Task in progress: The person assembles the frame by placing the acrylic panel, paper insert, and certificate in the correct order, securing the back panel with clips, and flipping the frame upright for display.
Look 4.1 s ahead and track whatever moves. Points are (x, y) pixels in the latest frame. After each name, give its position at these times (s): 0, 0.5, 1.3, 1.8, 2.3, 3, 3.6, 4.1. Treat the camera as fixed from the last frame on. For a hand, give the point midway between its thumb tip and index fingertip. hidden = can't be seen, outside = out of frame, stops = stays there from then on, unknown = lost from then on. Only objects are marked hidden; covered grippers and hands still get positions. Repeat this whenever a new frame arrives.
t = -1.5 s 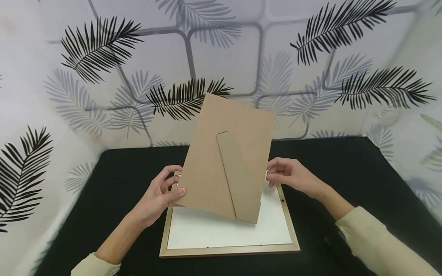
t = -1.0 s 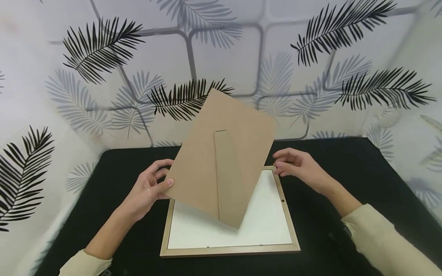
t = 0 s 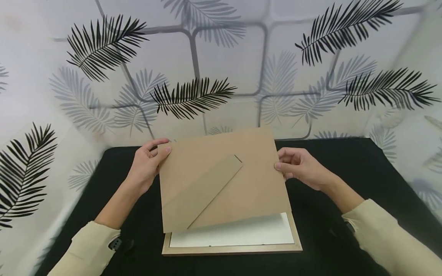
brown back panel with stand: (221, 179) (227, 190) (231, 198) (231, 204) stops
left hand: (176, 145) (176, 164) (183, 175) (184, 180) stops
right hand: (272, 164) (275, 173) (278, 187) (278, 193) (278, 193) (274, 181) stops

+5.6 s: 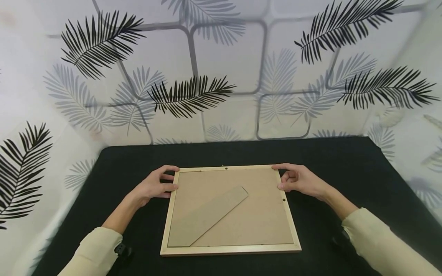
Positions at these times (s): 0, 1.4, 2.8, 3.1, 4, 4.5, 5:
right hand: (272, 175) (268, 176) (246, 175) (246, 175) (247, 175) (265, 182) (271, 189)

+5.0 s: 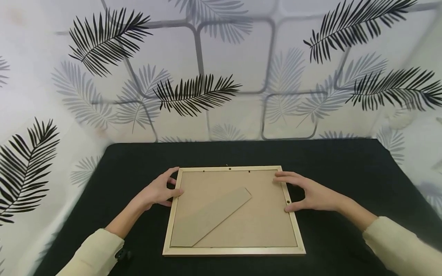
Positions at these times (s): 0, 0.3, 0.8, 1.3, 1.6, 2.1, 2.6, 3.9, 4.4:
right hand: (276, 190) (277, 190) (277, 190) (274, 189) (273, 189) (270, 188) (219, 178) (210, 182) (210, 182)

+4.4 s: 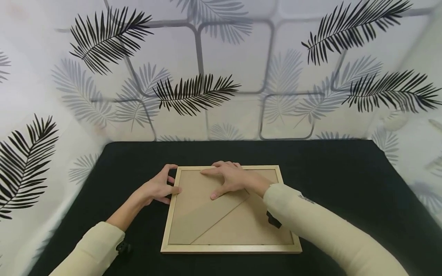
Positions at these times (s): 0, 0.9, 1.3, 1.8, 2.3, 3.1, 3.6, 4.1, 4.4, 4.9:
left hand: (184, 175) (180, 198) stops
right hand: (208, 180) (182, 198) (184, 198) (186, 198) (188, 199) (185, 198) (194, 199) (209, 215) (209, 222) (209, 228)

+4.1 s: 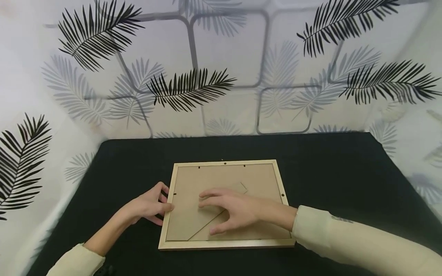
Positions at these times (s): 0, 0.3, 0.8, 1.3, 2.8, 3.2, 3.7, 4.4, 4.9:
right hand: (207, 211) (206, 218) (207, 224) (205, 222) (208, 220) (237, 212) (261, 218) (253, 219) (250, 211)

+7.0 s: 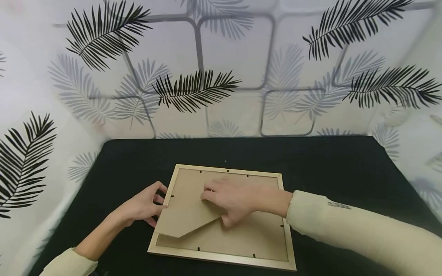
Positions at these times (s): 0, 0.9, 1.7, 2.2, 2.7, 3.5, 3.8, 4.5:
brown back panel with stand: (225, 212) (229, 157) (225, 143) (229, 149) (237, 154) (242, 153) (246, 149) (248, 145)
light wooden picture frame: (225, 213) (224, 157) (220, 139) (224, 143) (231, 143) (234, 143) (236, 143) (240, 142)
left hand: (175, 197) (175, 154) (190, 165) (199, 183) (219, 203) (228, 205) (226, 184) (243, 182)
right hand: (216, 201) (260, 166) (261, 152) (266, 155) (268, 154) (275, 149) stops

